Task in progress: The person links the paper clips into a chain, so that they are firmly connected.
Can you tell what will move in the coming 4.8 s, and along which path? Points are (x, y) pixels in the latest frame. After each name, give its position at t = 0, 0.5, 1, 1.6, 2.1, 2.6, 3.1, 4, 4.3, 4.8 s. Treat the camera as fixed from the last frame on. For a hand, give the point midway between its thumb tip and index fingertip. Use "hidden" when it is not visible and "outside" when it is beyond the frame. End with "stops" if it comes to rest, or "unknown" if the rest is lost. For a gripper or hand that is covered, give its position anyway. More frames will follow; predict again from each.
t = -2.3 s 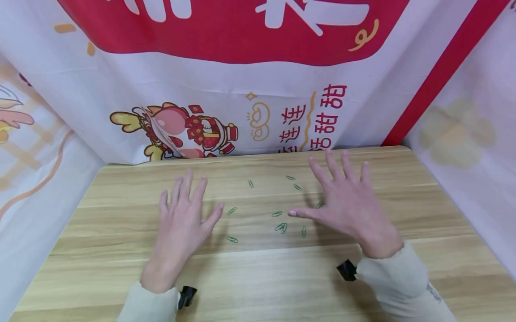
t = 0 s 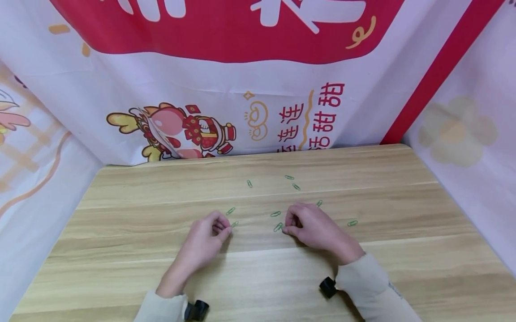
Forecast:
green paper clip: (234, 225) (238, 204) (255, 193) (274, 193) (274, 194) (275, 195) (274, 193) (273, 194) (273, 195) (269, 192)
green paper clip: (284, 229) (283, 221) (281, 197) (280, 187) stops
left hand: (228, 230) (233, 205) (249, 196) (269, 197) (269, 198) (269, 199) (269, 195) (267, 196) (268, 197) (264, 193)
right hand: (281, 228) (282, 220) (282, 199) (281, 188) stops

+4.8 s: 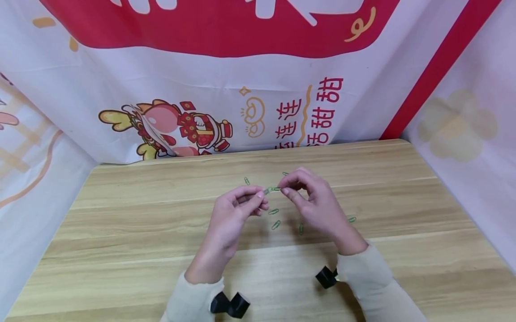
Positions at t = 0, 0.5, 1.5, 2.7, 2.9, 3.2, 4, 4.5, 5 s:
green paper clip: (266, 191) (267, 192) (270, 197) (261, 194) (265, 197) (268, 202) (262, 196) (264, 191) (266, 188)
left hand: (261, 192) (259, 193) (267, 201) (251, 188) (254, 192) (257, 196) (249, 187) (259, 191) (254, 189)
right hand: (277, 188) (279, 187) (274, 192) (272, 192) stops

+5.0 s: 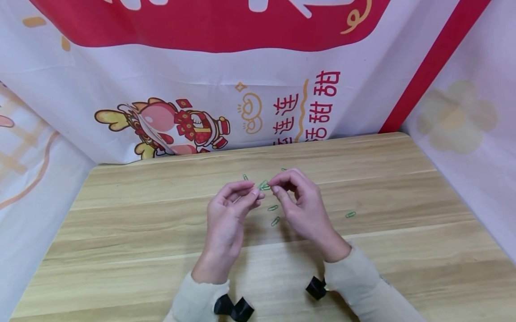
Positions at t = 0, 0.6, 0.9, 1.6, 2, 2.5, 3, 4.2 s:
green paper clip: (263, 184) (261, 186) (262, 190) (266, 195) (263, 197) (264, 193) (268, 197) (269, 204)
green paper clip: (267, 188) (266, 189) (272, 185) (270, 192) (271, 191) (273, 189) (272, 194) (272, 198)
left hand: (251, 186) (249, 186) (252, 189) (259, 190) (259, 193) (257, 193) (263, 197) (266, 201)

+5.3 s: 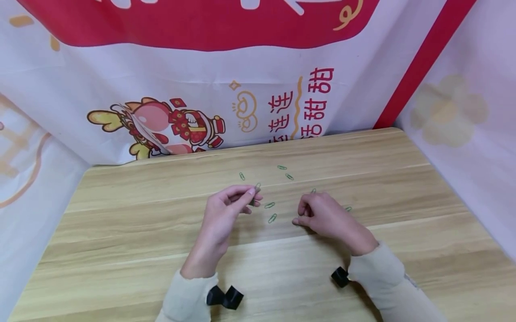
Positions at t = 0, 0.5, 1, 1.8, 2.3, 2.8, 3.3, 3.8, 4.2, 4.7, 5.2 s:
green paper clip: hidden (299, 221) (292, 216) (261, 182) stops
right hand: (293, 219) (294, 222) (289, 214) (264, 184) stops

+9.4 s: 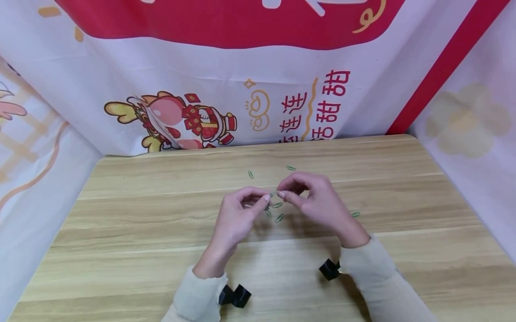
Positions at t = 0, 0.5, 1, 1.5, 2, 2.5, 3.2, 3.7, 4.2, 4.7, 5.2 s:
green paper clip: (268, 213) (258, 208) (260, 210) (259, 209) (258, 210) (257, 210) (267, 208) (267, 212) (266, 205) (270, 216) (260, 214)
green paper clip: (273, 193) (262, 184) (265, 186) (264, 186) (263, 186) (263, 186) (268, 188) (269, 190) (267, 189) (270, 199) (266, 200)
green paper clip: (279, 217) (279, 217) (277, 216) (275, 215) (276, 206) (277, 198) (275, 183) (273, 187) (274, 186) (276, 191) (269, 190)
left hand: (266, 197) (257, 189) (259, 189) (259, 190) (258, 190) (257, 190) (262, 193) (263, 193) (262, 192) (269, 197) (264, 196)
right hand: (275, 194) (276, 216) (272, 222) (271, 215) (272, 205) (274, 200) (276, 184) (274, 187) (276, 186) (274, 188) (274, 192)

